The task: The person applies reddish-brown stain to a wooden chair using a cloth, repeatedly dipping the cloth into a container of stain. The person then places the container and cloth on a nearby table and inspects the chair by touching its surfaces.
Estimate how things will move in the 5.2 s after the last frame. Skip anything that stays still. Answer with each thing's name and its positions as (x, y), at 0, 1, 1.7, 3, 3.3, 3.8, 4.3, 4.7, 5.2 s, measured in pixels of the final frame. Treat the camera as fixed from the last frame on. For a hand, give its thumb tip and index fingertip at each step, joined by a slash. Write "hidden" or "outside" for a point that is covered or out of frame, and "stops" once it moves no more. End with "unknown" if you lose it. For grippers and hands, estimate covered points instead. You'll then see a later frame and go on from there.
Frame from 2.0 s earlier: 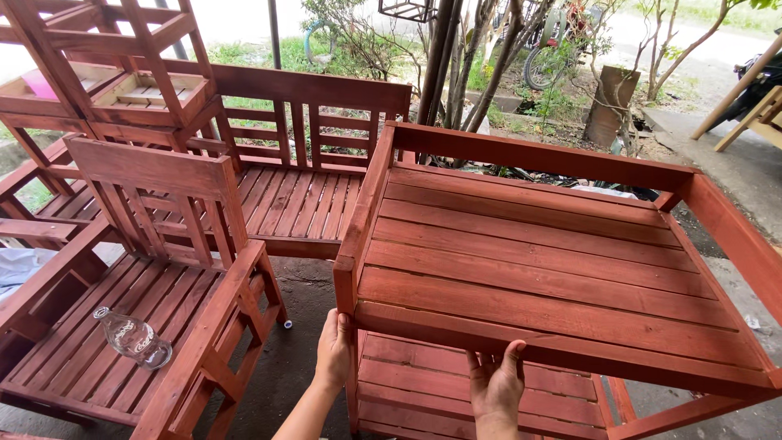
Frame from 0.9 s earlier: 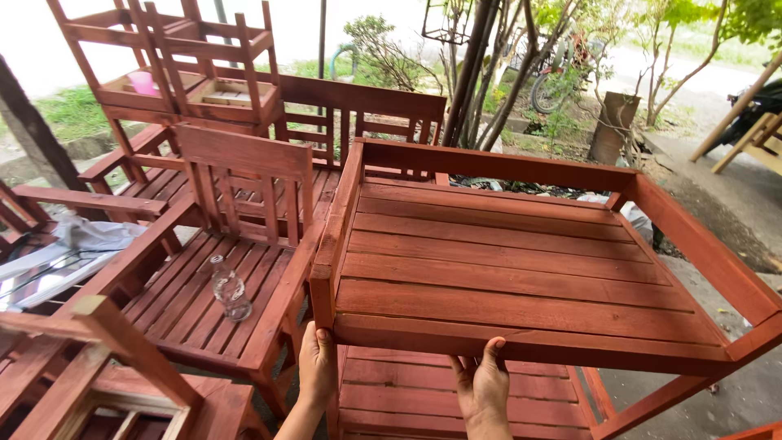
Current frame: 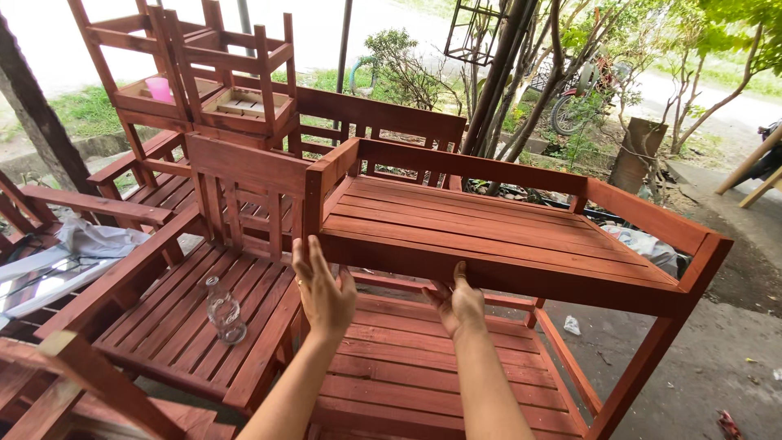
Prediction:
red-stained slatted wooden shelf rack: (477, 293) (468, 241) (471, 269) (476, 406) outside outside outside outside (471, 427)
left hand: (346, 268)/(313, 234) (384, 226)/(391, 189) (396, 252)/(402, 220) (398, 400)/(360, 378) outside outside outside outside (646, 429)/(611, 369)
right hand: (462, 263)/(446, 267) (440, 220)/(434, 223) (459, 254)/(452, 250) (519, 406)/(497, 416) outside outside outside outside/(761, 435) (741, 401)/(701, 394)

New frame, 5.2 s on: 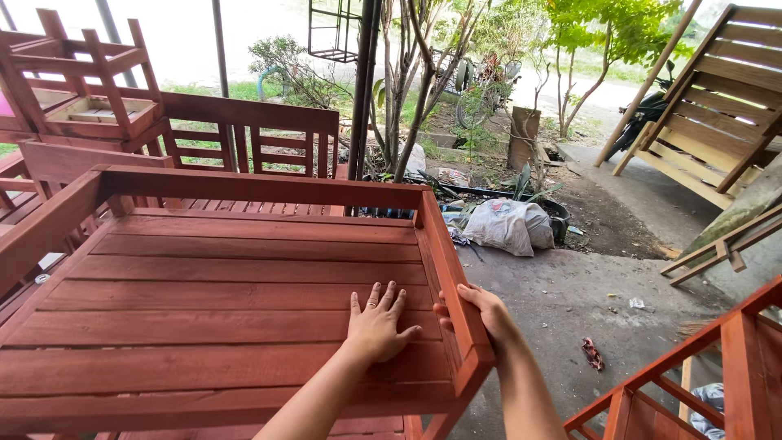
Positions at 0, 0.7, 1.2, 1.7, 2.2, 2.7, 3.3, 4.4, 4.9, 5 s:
red-stained slatted wooden shelf rack: (250, 342) (256, 331) (235, 302) (240, 311) (236, 328) (242, 325) (237, 317) (223, 296) (220, 313) (204, 308)
left hand: (416, 327)/(399, 289) (429, 293)/(423, 278) (400, 228)/(400, 222) (343, 271)/(324, 247) (267, 307)/(247, 283) (273, 307)/(267, 292) (206, 285)/(250, 264) (40, 284)/(55, 271) outside/(3, 274) (9, 292)/(47, 288)
right hand: (463, 285)/(448, 290) (462, 279)/(450, 283) (410, 225)/(401, 233) (423, 230)/(412, 234) (321, 293)/(336, 265) (281, 312)/(291, 289) (338, 260)/(301, 257) (82, 375)/(109, 325) (114, 365)/(155, 326) (91, 346)/(128, 307)

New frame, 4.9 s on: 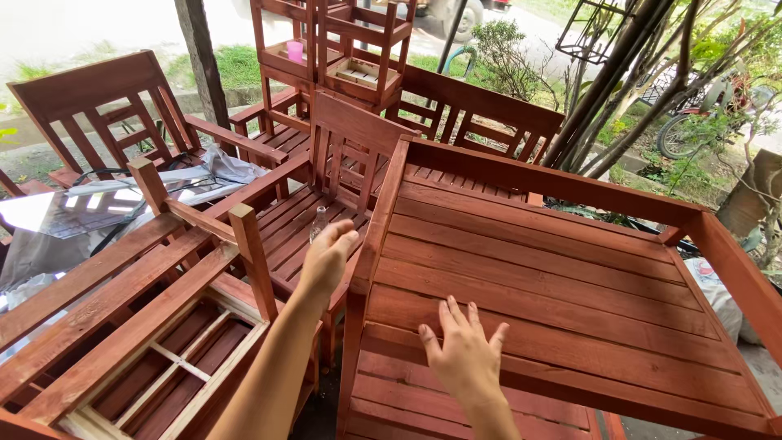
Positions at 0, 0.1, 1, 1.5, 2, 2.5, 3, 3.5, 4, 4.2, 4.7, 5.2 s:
red-stained slatted wooden shelf rack: (538, 330) (534, 323) (507, 273) (496, 277) (519, 271) (523, 269) (511, 283) (518, 309) (515, 310) (514, 310) (512, 315) (513, 307)
left hand: (356, 230)/(359, 223) (362, 239)/(376, 241) (383, 217)/(390, 214) (395, 221)/(409, 224) (422, 192)/(431, 200) (428, 181)/(437, 188) (427, 207)/(425, 171) (497, 345)/(501, 292) (477, 340)/(494, 294) (478, 335)/(492, 290) (475, 330)/(491, 287) (496, 320)/(487, 284)
right hand: (421, 331)/(443, 305) (415, 310)/(432, 281) (394, 215)/(382, 222) (412, 228)/(399, 231) (436, 196)/(423, 201) (437, 170)/(428, 173) (476, 238)/(485, 229) (538, 347)/(583, 340) (533, 361)/(568, 346) (538, 352)/(576, 343) (608, 379)/(560, 337) (563, 385)/(617, 369)

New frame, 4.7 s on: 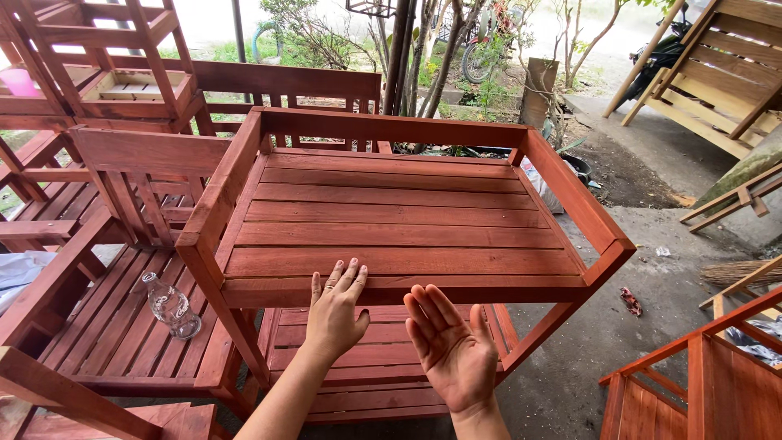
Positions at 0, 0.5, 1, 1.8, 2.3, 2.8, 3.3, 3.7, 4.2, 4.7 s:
red-stained slatted wooden shelf rack: (391, 281) (390, 274) (391, 260) (382, 197) (383, 176) (383, 174) (379, 177) (379, 209) stops
left hand: (365, 313)/(362, 265) (379, 294)/(358, 264) (360, 244)/(350, 218) (354, 173)/(365, 140) (352, 153)/(358, 123) (347, 155)/(355, 122) (346, 178)/(345, 140) (336, 196)/(376, 194) (345, 213)/(390, 211) (442, 230)/(443, 229)
right hand: (479, 303)/(430, 287) (455, 318)/(486, 283) (462, 281)/(467, 229) (447, 187)/(447, 147) (436, 165)/(436, 130) (430, 163)/(432, 129) (433, 185)/(433, 152) (450, 192)/(413, 184) (429, 207)/(399, 198) (453, 208)/(444, 200)

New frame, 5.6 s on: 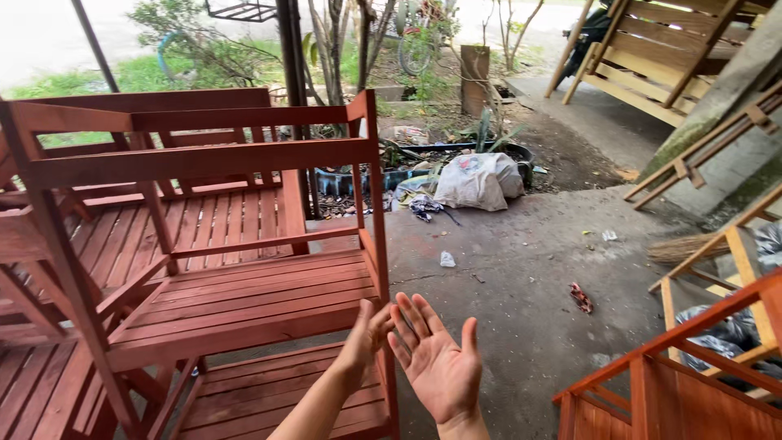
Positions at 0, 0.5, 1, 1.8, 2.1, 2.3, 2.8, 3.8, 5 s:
orange-stained plastic cup: hidden outside outside outside outside outside outside outside (557, 267)
cloth-wrapped brush with yellow and black handle: hidden outside outside outside outside outside outside outside (613, 270)
left hand: (364, 298)/(406, 308) (412, 297)/(477, 312) (635, 409)/(658, 388) (774, 395)/outside outside outside outside outside/(780, 315) (531, 294)/(531, 248)
right hand: (474, 315)/(413, 296) (528, 357)/(513, 343) (624, 388)/(594, 367) outside outside outside outside outside (570, 283)/(581, 257)

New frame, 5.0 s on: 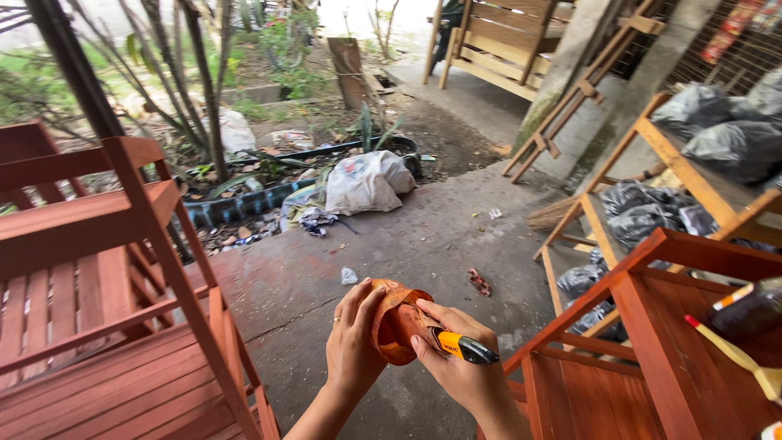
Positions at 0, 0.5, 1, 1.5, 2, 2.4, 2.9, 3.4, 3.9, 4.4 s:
orange-stained plastic cup: (396, 324) (365, 341) (251, 381) outside outside outside outside outside outside outside
cloth-wrapped brush with yellow and black handle: (440, 336) (419, 352) (323, 366) outside outside (27, 335) outside (125, 249) outside (106, 243)
left hand: (393, 338)/(381, 289) (355, 333)/(346, 308) (273, 387)/(215, 360) outside outside outside outside outside outside outside
right hand: (415, 336)/(424, 300) (389, 353)/(390, 314) (309, 372)/(302, 329) outside/(106, 420) outside/(41, 396) (76, 320)/(115, 290) outside/(8, 257) (174, 243)/(188, 223) outside (165, 237)/(182, 218)

